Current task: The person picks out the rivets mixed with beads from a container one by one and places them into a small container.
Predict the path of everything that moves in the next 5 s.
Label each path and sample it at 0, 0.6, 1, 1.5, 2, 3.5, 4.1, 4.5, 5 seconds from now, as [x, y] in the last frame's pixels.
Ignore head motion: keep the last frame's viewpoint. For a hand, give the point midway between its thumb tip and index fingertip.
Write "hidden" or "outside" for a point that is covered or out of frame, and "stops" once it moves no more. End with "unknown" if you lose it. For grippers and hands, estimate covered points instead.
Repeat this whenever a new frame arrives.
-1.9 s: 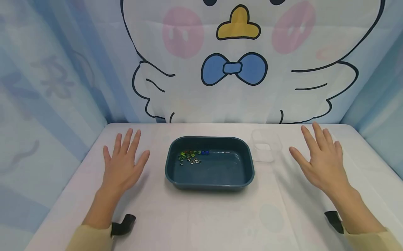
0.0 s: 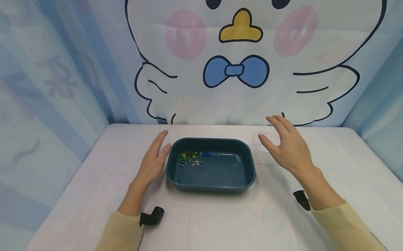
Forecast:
left hand: [170, 137] [173, 137] [175, 137] [178, 137] [181, 139] stops
right hand: [265, 127] [251, 127] [247, 126] [239, 125] [233, 124] [209, 119] [197, 128] [195, 133] [193, 140]

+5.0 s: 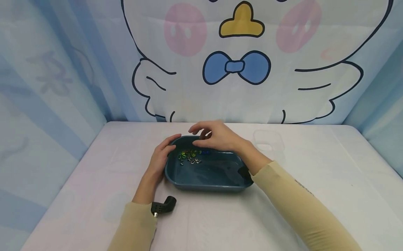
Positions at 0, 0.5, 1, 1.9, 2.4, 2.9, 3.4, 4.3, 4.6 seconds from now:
small silver rivet: [200, 161] [200, 161] [200, 161] hidden hidden [201, 163] [199, 160] [196, 153] [198, 146]
right hand: [193, 138] [193, 148] [197, 154] [202, 161] [202, 163] [204, 163] [202, 160] [201, 154] [201, 147]

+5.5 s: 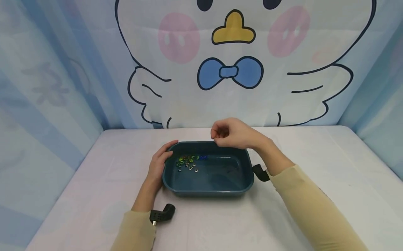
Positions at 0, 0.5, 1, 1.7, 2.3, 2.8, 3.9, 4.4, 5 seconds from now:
small silver rivet: [213, 140] [229, 135] [249, 134] [260, 138] hidden hidden hidden hidden hidden
right hand: [216, 141] [232, 136] [251, 135] [262, 139] [260, 137] [254, 135] [227, 127] [214, 129] [205, 135]

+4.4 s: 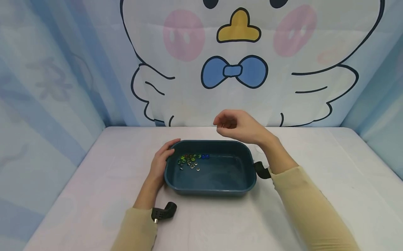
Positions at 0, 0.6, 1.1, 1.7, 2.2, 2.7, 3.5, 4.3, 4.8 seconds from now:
right hand: [218, 128] [209, 134] [204, 138] [199, 149] [198, 152] [199, 159] [200, 167] stops

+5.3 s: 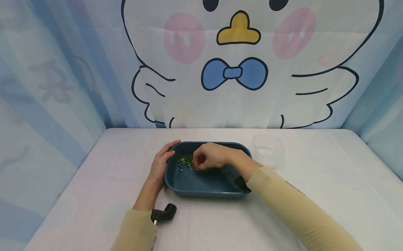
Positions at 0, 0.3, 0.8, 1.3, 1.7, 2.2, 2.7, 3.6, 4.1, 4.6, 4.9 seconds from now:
small silver rivet: [196, 169] [194, 165] [194, 162] [194, 160] [196, 154] [199, 148] [207, 144] [227, 140] [241, 142] [252, 144] [255, 145]
right hand: [199, 168] [196, 164] [197, 162] [197, 159] [199, 154] [201, 147] [210, 144] [229, 139] [243, 141] [253, 144] [256, 145]

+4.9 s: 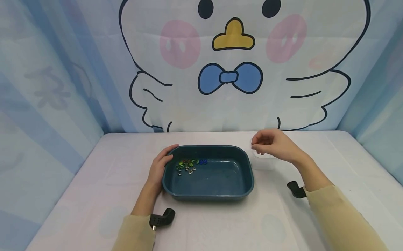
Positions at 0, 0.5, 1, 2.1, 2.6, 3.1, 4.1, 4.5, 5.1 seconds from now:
right hand: [253, 147] [257, 147] [259, 146] [253, 140] [248, 137] [241, 134] [224, 132] [216, 132] [203, 137]

